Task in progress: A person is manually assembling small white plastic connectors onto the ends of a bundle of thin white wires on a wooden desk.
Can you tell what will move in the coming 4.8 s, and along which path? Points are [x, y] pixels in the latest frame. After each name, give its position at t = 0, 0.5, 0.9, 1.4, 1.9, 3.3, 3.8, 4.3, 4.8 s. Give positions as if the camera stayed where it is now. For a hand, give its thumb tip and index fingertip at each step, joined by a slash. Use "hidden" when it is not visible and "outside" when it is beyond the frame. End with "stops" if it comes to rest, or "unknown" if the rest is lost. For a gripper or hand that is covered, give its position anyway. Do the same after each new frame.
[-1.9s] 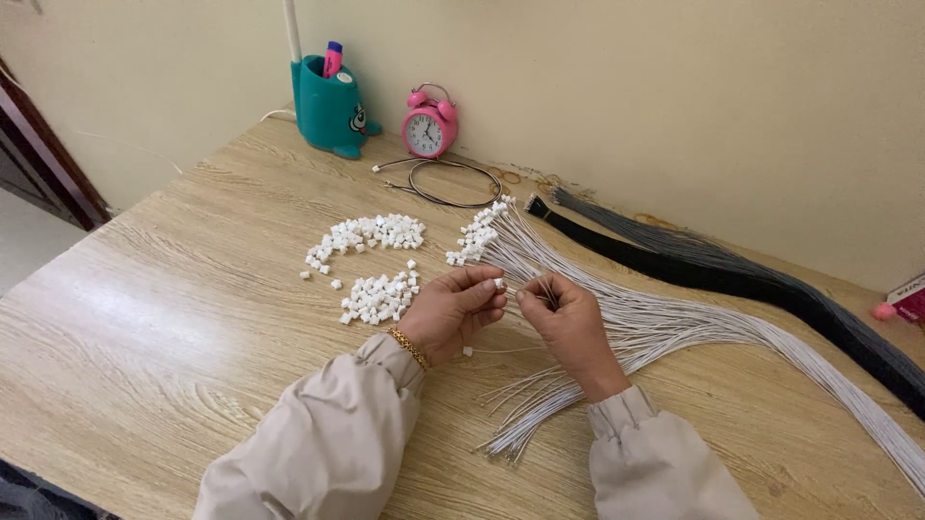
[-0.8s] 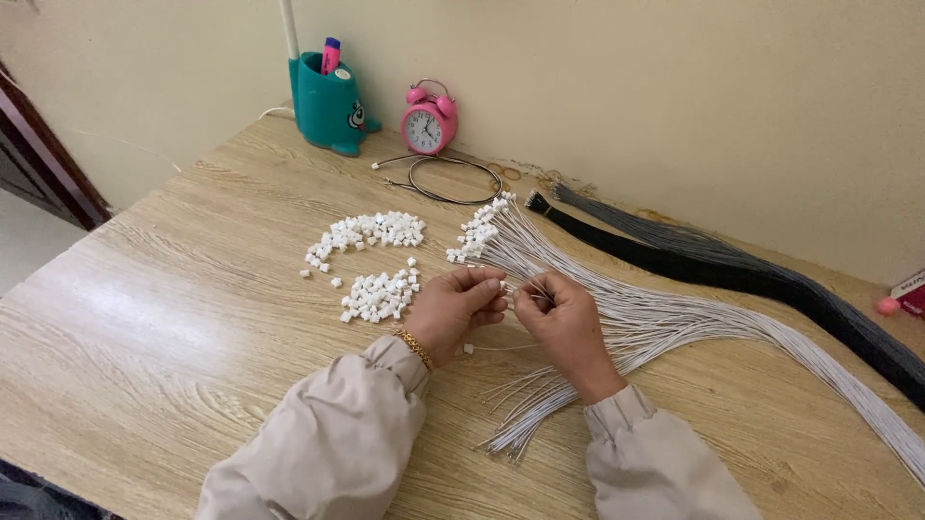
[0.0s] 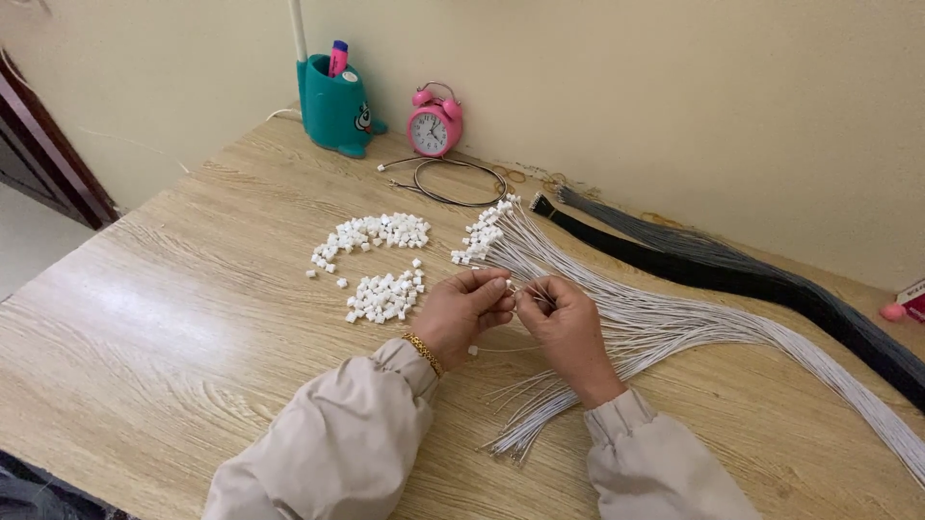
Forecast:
left hand: [503, 283]/[508, 274] [506, 282]/[511, 274] [423, 242]/[432, 234] [425, 265]/[423, 259] [420, 268]/[413, 269] [503, 287]/[507, 288] [498, 279]/[502, 264] stops
right hand: [521, 295]/[521, 297] [522, 292]/[520, 295] [532, 281]/[519, 285] [530, 286]/[523, 273] [521, 289]/[518, 289] stops

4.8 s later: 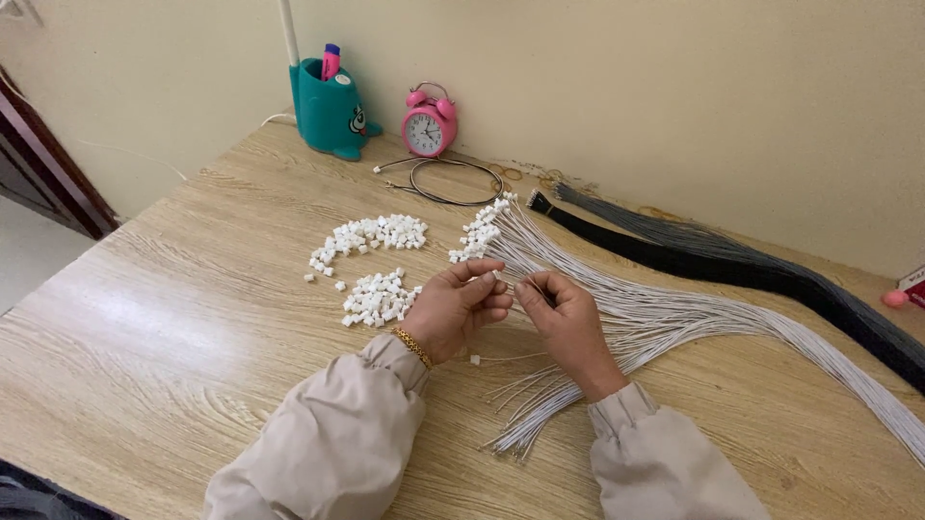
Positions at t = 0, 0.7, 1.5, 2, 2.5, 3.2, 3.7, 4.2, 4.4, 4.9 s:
left hand: [493, 278]/[501, 265] [493, 278]/[495, 266] [496, 281]/[500, 267] [496, 281]/[500, 269] [497, 287]/[499, 277] [500, 284]/[505, 276] [445, 256]/[453, 241] [429, 296]/[424, 283] [424, 292]/[425, 285] [488, 272]/[482, 264]

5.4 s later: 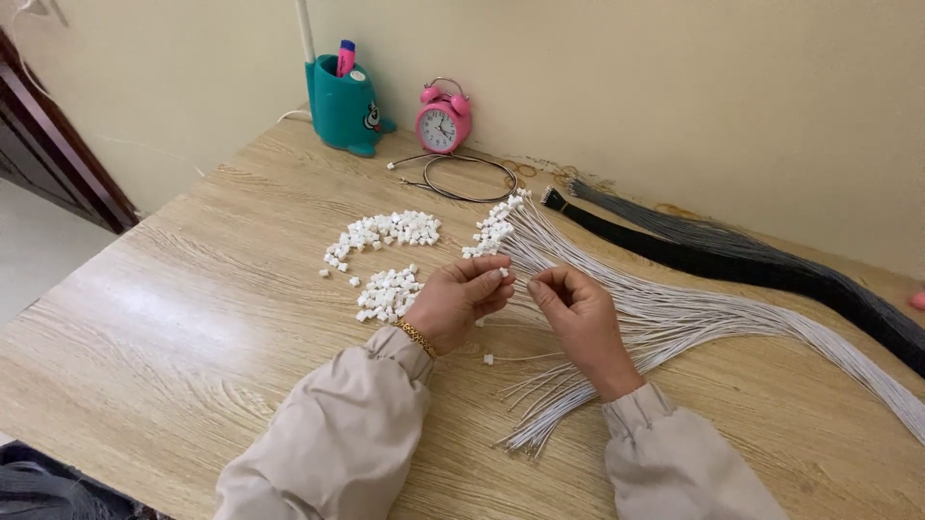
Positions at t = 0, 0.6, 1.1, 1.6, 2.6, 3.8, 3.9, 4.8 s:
left hand: [502, 273]/[509, 259] [505, 274]/[510, 264] [507, 278]/[510, 264] [505, 277]/[510, 265] [508, 282]/[513, 270] [497, 274]/[506, 259] [464, 252]/[472, 239] [425, 297]/[421, 290]
right hand: [531, 283]/[532, 283] [535, 280]/[531, 285] [531, 285]/[525, 292] [534, 284]/[529, 288] [532, 288]/[527, 296] [531, 286]/[530, 285] [535, 287]/[538, 273] [525, 405]/[536, 389]

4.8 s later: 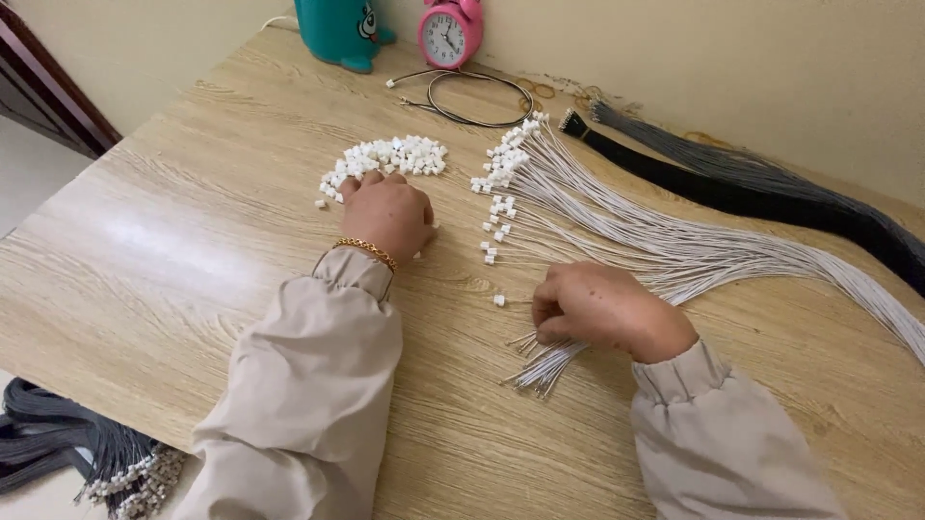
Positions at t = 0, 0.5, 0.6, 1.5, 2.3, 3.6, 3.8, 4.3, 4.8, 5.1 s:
small white plastic connector: hidden hidden hidden [545, 221] [547, 220] [529, 202] [531, 205] stops
few thin white wires: [535, 338] [536, 303] [537, 282] [559, 221] [563, 218] [566, 208] [566, 210] [570, 213] stops
left hand: [431, 232]/[426, 224] [477, 208]/[469, 199] [491, 207]/[485, 199] [543, 219]/[542, 213] [542, 218]/[544, 214] [523, 204]/[524, 194] [529, 210]/[526, 197] [526, 211]/[523, 198] [529, 219]/[530, 199] [529, 219]/[532, 201]
right hand: [536, 345]/[548, 328] [534, 315]/[545, 309] [539, 287]/[544, 282] [551, 221]/[551, 221] [557, 211]/[553, 215] [560, 209]/[554, 225] [557, 211]/[553, 226] [555, 217]/[559, 230] [559, 223]/[560, 228] [559, 226]/[560, 227]

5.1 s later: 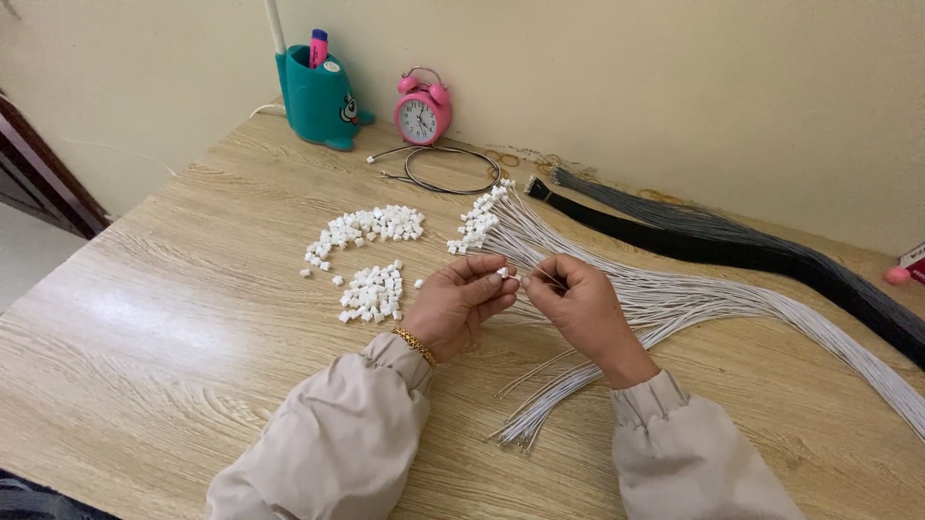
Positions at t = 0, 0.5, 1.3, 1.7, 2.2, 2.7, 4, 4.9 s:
few thin white wires: [539, 276] [541, 281] [540, 280] [539, 257] [539, 261] [531, 268] [529, 279] [535, 287]
left hand: [500, 278]/[502, 261] [504, 279]/[507, 264] [507, 281]/[510, 267] [453, 252]/[462, 239] [432, 290]/[428, 278] [476, 269]/[485, 257] [495, 279]/[503, 257] [501, 283]/[504, 259]
right hand: [527, 284]/[529, 284] [522, 286]/[526, 288] [520, 284]/[525, 286] [536, 262]/[526, 262] [535, 265]/[535, 273] [528, 269]/[525, 267] [528, 283]/[528, 287] [518, 292]/[525, 291]

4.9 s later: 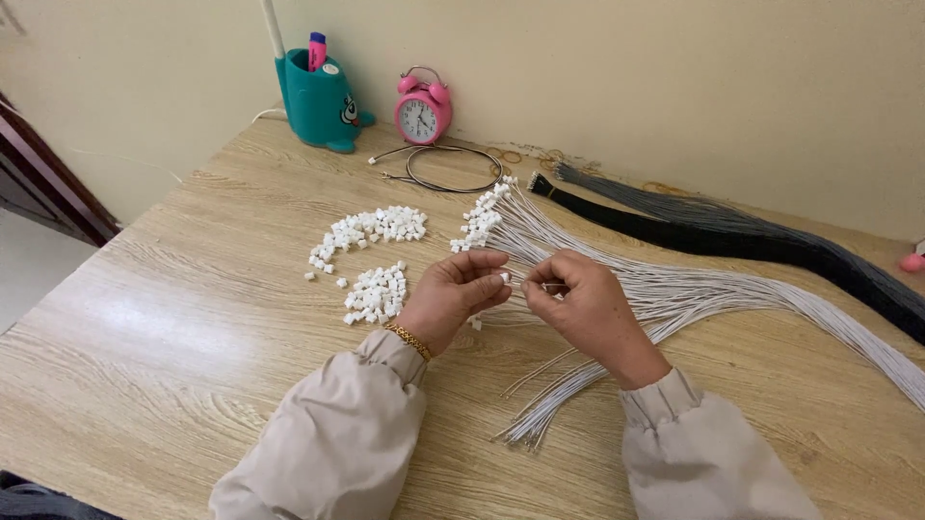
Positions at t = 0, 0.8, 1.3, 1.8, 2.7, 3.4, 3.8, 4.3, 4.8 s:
few thin white wires: hidden hidden hidden hidden hidden hidden [518, 382] [525, 323] [524, 295]
left hand: [503, 280]/[506, 257] [500, 278]/[505, 256] [502, 280]/[507, 258] [506, 280]/[508, 257] [513, 278]/[519, 264] [410, 286]/[408, 265] [420, 295]/[396, 267] [419, 286]/[397, 256] [408, 267]/[405, 263]
right hand: [520, 290]/[527, 288] [529, 283]/[528, 285] [526, 283]/[531, 286] [530, 281]/[534, 285] [524, 282]/[526, 284] [528, 385]/[529, 366] [521, 385]/[530, 375] [525, 336]/[533, 335] [526, 302]/[521, 301]

